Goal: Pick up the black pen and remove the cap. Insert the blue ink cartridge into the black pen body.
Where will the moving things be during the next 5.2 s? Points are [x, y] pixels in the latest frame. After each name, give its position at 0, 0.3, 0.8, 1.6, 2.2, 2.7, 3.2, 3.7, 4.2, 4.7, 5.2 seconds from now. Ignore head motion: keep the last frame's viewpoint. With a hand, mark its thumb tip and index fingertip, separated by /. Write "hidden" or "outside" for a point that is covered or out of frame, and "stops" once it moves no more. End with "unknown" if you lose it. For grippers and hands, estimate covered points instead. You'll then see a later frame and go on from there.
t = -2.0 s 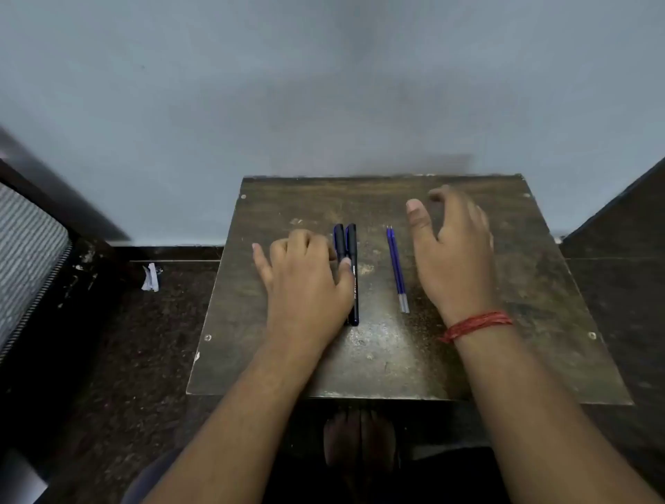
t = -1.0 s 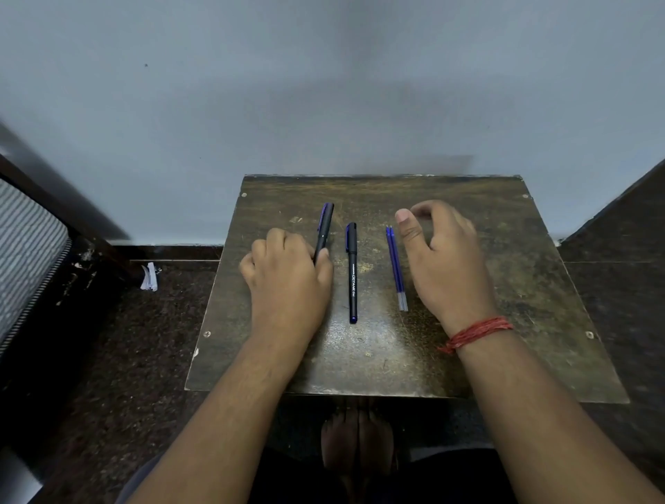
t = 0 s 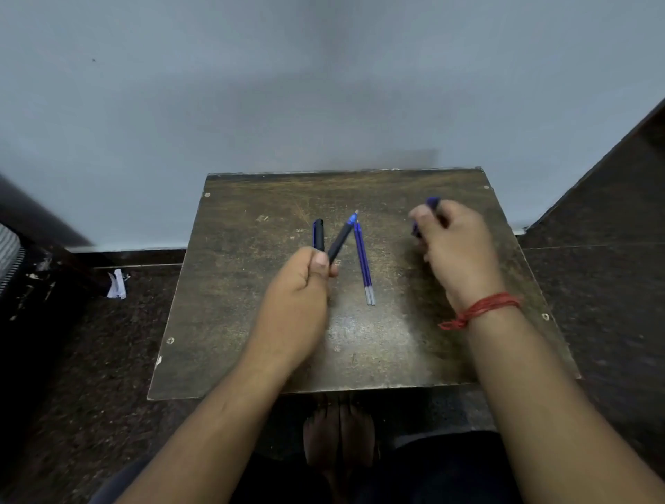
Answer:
black pen: [331, 255] [318, 244] [318, 244] [337, 250] stops
black pen cap with blue clip: [427, 212] [405, 228] hidden hidden hidden hidden hidden hidden hidden hidden hidden
black pen grip with blue tip: [346, 230] [330, 217] [331, 218] [356, 219] [352, 225] stops
left hand: [320, 252]/[336, 279] [305, 242]/[323, 267] [305, 242]/[321, 265] [327, 240]/[334, 266] [323, 245]/[333, 269] stops
right hand: [421, 205]/[412, 221] [400, 228]/[409, 233] [376, 200]/[377, 220] [344, 220]/[343, 225] [345, 222]/[349, 223] [342, 223]/[355, 225] [350, 218]/[360, 223] [354, 224]/[355, 218] [359, 222]/[354, 214] [363, 230]/[356, 211] [362, 234]/[351, 215]

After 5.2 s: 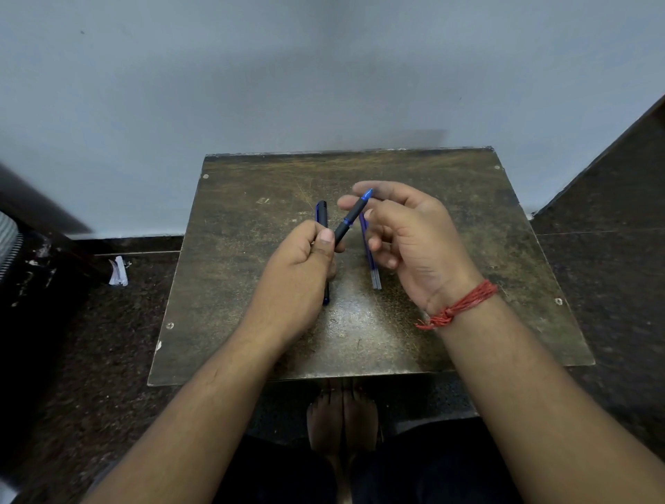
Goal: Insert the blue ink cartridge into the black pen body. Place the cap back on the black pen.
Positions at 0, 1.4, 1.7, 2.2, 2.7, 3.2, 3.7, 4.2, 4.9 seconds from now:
black pen grip with blue tip: [359, 205] [436, 190] [419, 216] hidden hidden hidden [420, 228] [420, 228] hidden
blue ink cartridge: hidden [352, 200] [354, 202] [351, 202] [359, 203] [403, 188] [454, 221] [441, 241] [435, 225]
right hand: [368, 215]/[356, 195] [435, 190]/[430, 191] [419, 213]/[420, 209] [412, 183]/[407, 190] [348, 209]/[356, 220] [422, 172]/[421, 173] [453, 202]/[448, 200] [435, 214]/[437, 211] [376, 225]/[382, 226]

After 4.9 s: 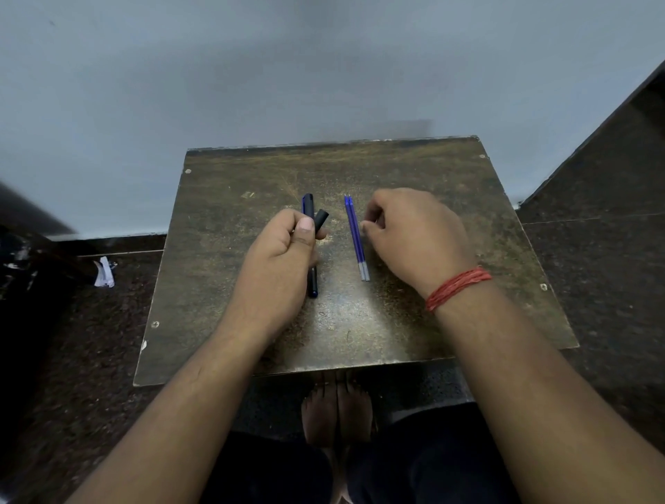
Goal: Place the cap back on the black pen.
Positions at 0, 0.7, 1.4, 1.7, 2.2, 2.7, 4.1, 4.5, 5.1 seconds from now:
black pen grip with blue tip: hidden hidden hidden hidden hidden hidden [405, 216] [401, 212] [378, 191]
blue ink cartridge: [421, 215] [414, 196] [414, 196] [414, 196] [414, 196] [414, 196] [414, 196] hidden hidden
blue ink cartridge: [359, 238] [362, 231] [360, 214] [372, 197] [376, 185] [371, 185] [336, 195] stops
right hand: [362, 216]/[369, 218] [373, 231]/[373, 232] [358, 220]/[369, 223] [366, 205]/[369, 196] [374, 181]/[376, 179] [367, 185]/[368, 179] [415, 201]/[412, 202] [414, 207]/[412, 200] [379, 204]/[375, 198]

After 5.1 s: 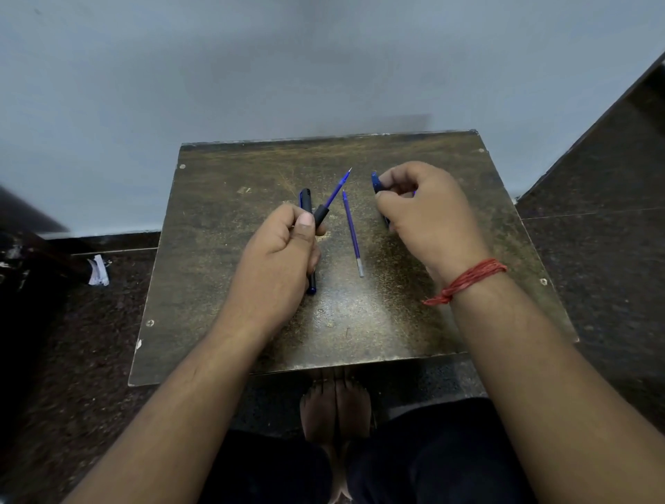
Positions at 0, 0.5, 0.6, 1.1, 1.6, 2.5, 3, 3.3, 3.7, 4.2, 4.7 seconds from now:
black pen: [319, 215] [331, 221] [331, 221] [329, 221] [324, 218] [330, 219] [327, 218] [332, 219] [328, 217] stops
black pen grip with blue tip: [377, 185] [386, 158] [381, 161] [382, 159] [344, 188] stops
blue ink cartridge: [337, 190] [350, 198] [349, 199] [346, 198] hidden hidden hidden hidden hidden hidden hidden
left hand: [306, 213]/[318, 237] [319, 218]/[332, 242] [318, 219]/[331, 242] [315, 218]/[329, 242] [310, 214]/[324, 239] [319, 217]/[329, 242] [316, 215]/[326, 239] [320, 217]/[331, 240] [314, 214]/[324, 238] stops
right hand: [379, 199]/[374, 192] [384, 164]/[394, 160] [380, 167]/[387, 162] [381, 164]/[388, 159] [343, 196]/[346, 189] [348, 191]/[342, 180] [348, 189]/[342, 183] [344, 190]/[357, 192] [349, 192]/[339, 182] [349, 193]/[342, 181] [347, 188]/[341, 183]

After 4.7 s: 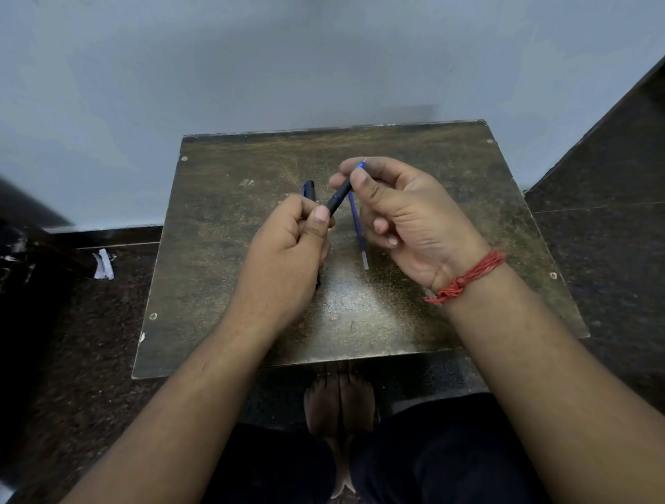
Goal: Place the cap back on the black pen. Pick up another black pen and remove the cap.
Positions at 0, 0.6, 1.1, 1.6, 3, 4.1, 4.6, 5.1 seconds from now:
black pen: [332, 206] [340, 206] [335, 205] [305, 195] [336, 209] [321, 202] [411, 191] [403, 219]
black pen: [309, 191] [309, 191] [309, 191] [309, 191] [309, 191] [309, 191] [309, 191] [312, 233]
black pen cap with blue clip: hidden hidden hidden [392, 204] [378, 161] [336, 163] [406, 155] [392, 189]
black pen grip with blue tip: [352, 179] [362, 180] [357, 180] [318, 170] [352, 189] hidden hidden hidden
left hand: [322, 206]/[325, 229] [334, 211]/[333, 234] [328, 213]/[323, 229] [294, 197]/[304, 220] [324, 211]/[327, 235] [314, 205]/[321, 219] [300, 202]/[299, 211] [326, 230]/[307, 238]
right hand: [352, 179]/[345, 174] [355, 177]/[371, 182] [349, 176]/[360, 183] [395, 195]/[403, 191] [376, 159]/[389, 145] [321, 192]/[327, 188] [402, 169]/[405, 174] [390, 192]/[408, 180]

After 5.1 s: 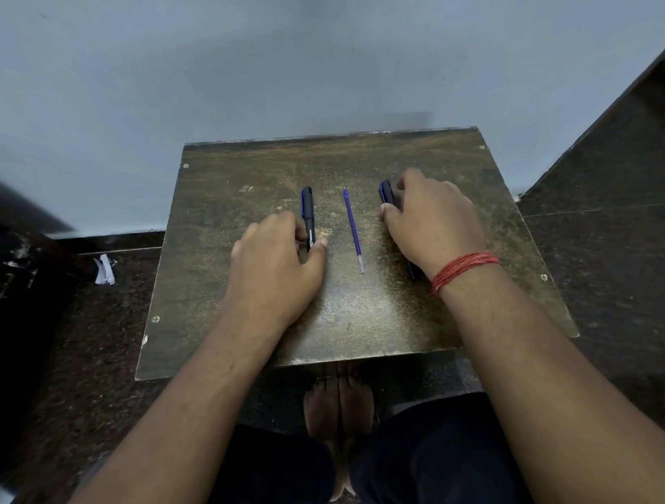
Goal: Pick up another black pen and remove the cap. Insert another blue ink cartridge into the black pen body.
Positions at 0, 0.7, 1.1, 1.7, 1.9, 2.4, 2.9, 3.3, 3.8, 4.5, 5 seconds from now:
black pen: [310, 238] [330, 215] [322, 212] [333, 216] [337, 212] [324, 222] [294, 203] [293, 202] [319, 212] [334, 215] [327, 215]
black pen cap with blue clip: [306, 203] [349, 171] [345, 176] [357, 173] [361, 170] [429, 145] [362, 196] [363, 208] [366, 227] [366, 227] hidden
left hand: [323, 235]/[305, 243] [330, 228]/[315, 236] [319, 218]/[321, 218] [325, 204]/[333, 227] [329, 201]/[338, 225] [313, 216]/[329, 240] [280, 197]/[302, 214] [279, 197]/[300, 214] [306, 207]/[316, 231] [322, 206]/[338, 229] [314, 209]/[327, 233]
right hand: [385, 198]/[403, 186] [341, 172]/[348, 177] [322, 192]/[324, 199] [341, 188]/[338, 183] [345, 186]/[340, 178] [424, 154]/[418, 147] [358, 198]/[370, 184] [361, 203]/[371, 196] [347, 173]/[354, 190] [343, 179]/[346, 181] [331, 192]/[342, 194]

